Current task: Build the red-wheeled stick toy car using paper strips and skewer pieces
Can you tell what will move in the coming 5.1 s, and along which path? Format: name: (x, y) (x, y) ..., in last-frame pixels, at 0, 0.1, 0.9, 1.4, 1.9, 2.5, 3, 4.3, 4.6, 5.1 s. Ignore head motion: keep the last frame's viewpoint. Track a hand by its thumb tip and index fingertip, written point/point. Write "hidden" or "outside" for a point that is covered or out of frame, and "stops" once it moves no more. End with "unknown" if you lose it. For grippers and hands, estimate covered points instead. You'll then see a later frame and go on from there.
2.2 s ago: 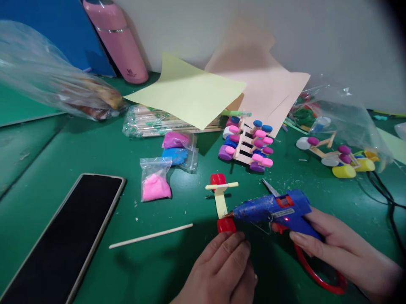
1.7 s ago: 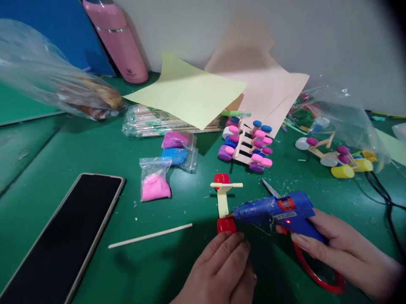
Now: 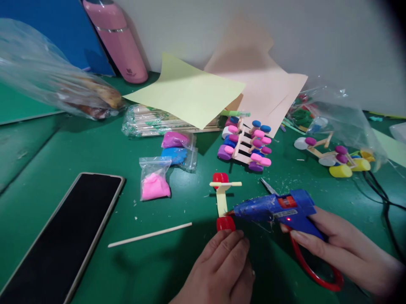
blue hot glue gun: (288, 210) (284, 211) (287, 211) (291, 213) (323, 209) (368, 266) (393, 299) (377, 234) (385, 218) (340, 194)
short wooden skewer pieces: hidden hidden hidden hidden hidden (236, 259) outside (140, 218) (169, 232) (208, 251)
left hand: (248, 266)/(254, 257) (249, 266)/(255, 256) (249, 268)/(255, 259) (248, 265)/(254, 259) (253, 275)/(257, 269) (247, 259)/(252, 255) outside (178, 214)/(178, 210) (183, 208)/(192, 232) (216, 231)/(226, 221)
right hand: (292, 236)/(273, 215) (290, 236)/(271, 215) (293, 237)/(273, 215) (298, 237)/(278, 215) (317, 235)/(324, 247) (356, 298)/(342, 288) outside (375, 258)/(373, 272) (377, 239)/(368, 240) (337, 209)/(335, 210)

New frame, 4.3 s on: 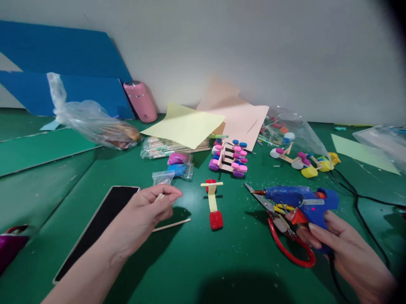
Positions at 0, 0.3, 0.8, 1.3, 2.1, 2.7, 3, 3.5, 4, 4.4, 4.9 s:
blue hot glue gun: (307, 204) (318, 196) (308, 190) (305, 192) stops
short wooden skewer pieces: (159, 198) (174, 207) (198, 223) (214, 235) (219, 225) (214, 205) stops
left hand: (179, 196)/(179, 196) (182, 195)/(188, 207) (204, 211)/(210, 205) (216, 214)/(228, 212) (217, 232)/(222, 233) (217, 233)/(222, 218) (215, 233)/(222, 218) stops
right hand: (307, 220)/(313, 233) (316, 212)/(315, 216) (306, 201)/(310, 204) (224, 235)/(215, 222) (219, 227)/(215, 225) (218, 203)/(214, 205) (217, 204)/(213, 206) (217, 205)/(213, 207) (216, 204)/(213, 207) (217, 206)/(212, 208) (217, 208)/(212, 208)

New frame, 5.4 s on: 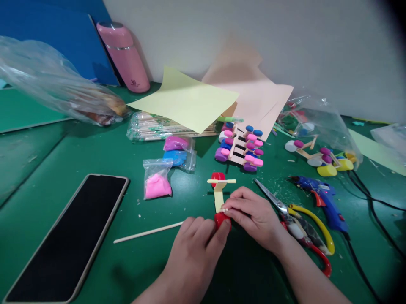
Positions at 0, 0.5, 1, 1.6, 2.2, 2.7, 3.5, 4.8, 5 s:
left hand: (221, 235)/(230, 224) (220, 223)/(227, 212) (221, 227)/(228, 214) (221, 226)/(226, 214) (222, 227)/(227, 214) (222, 227)/(227, 215) (220, 223)/(222, 209) (227, 214)/(233, 213) (228, 213)/(234, 213)
right hand: (227, 211)/(220, 212) (228, 211)/(220, 209) (228, 211)/(219, 210) (227, 212)/(217, 213) (228, 211)/(218, 211) (228, 212)/(217, 212) (242, 215)/(236, 206) (224, 236)/(229, 217) (224, 235)/(228, 217)

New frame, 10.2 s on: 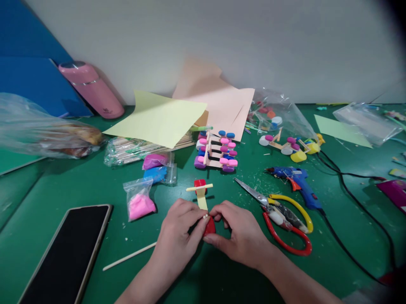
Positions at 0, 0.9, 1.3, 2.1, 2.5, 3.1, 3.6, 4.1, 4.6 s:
left hand: (207, 218)/(212, 219) (206, 225)/(206, 221) (206, 225)/(202, 230) (204, 228)/(204, 224) (206, 227)/(205, 226) (206, 226)/(205, 228) (207, 226)/(205, 228) (207, 227)/(205, 227) (205, 222)/(210, 218)
right hand: (206, 239)/(210, 220) (208, 241)/(210, 222) (213, 238)/(212, 220) (207, 224)/(200, 220) (206, 221)/(201, 221) (206, 220)/(200, 221) (206, 220)/(200, 222) (208, 223)/(201, 217) (221, 219)/(209, 212)

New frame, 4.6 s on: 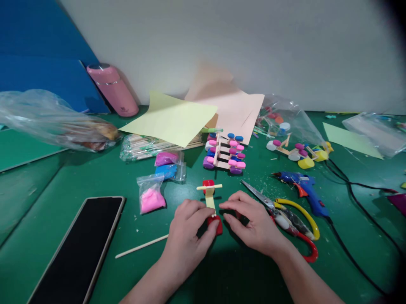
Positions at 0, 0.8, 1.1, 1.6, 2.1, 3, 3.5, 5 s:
blue hot glue gun: (304, 185) (304, 185) (304, 185) (304, 185) (306, 185) (286, 220) (281, 241) (272, 252)
right hand: (230, 217)/(218, 210) (228, 218)/(218, 211) (227, 218)/(217, 211) (245, 211)/(237, 201) (304, 198)/(314, 187) (283, 250)/(287, 255) (279, 261)/(272, 236) (275, 277)/(262, 245)

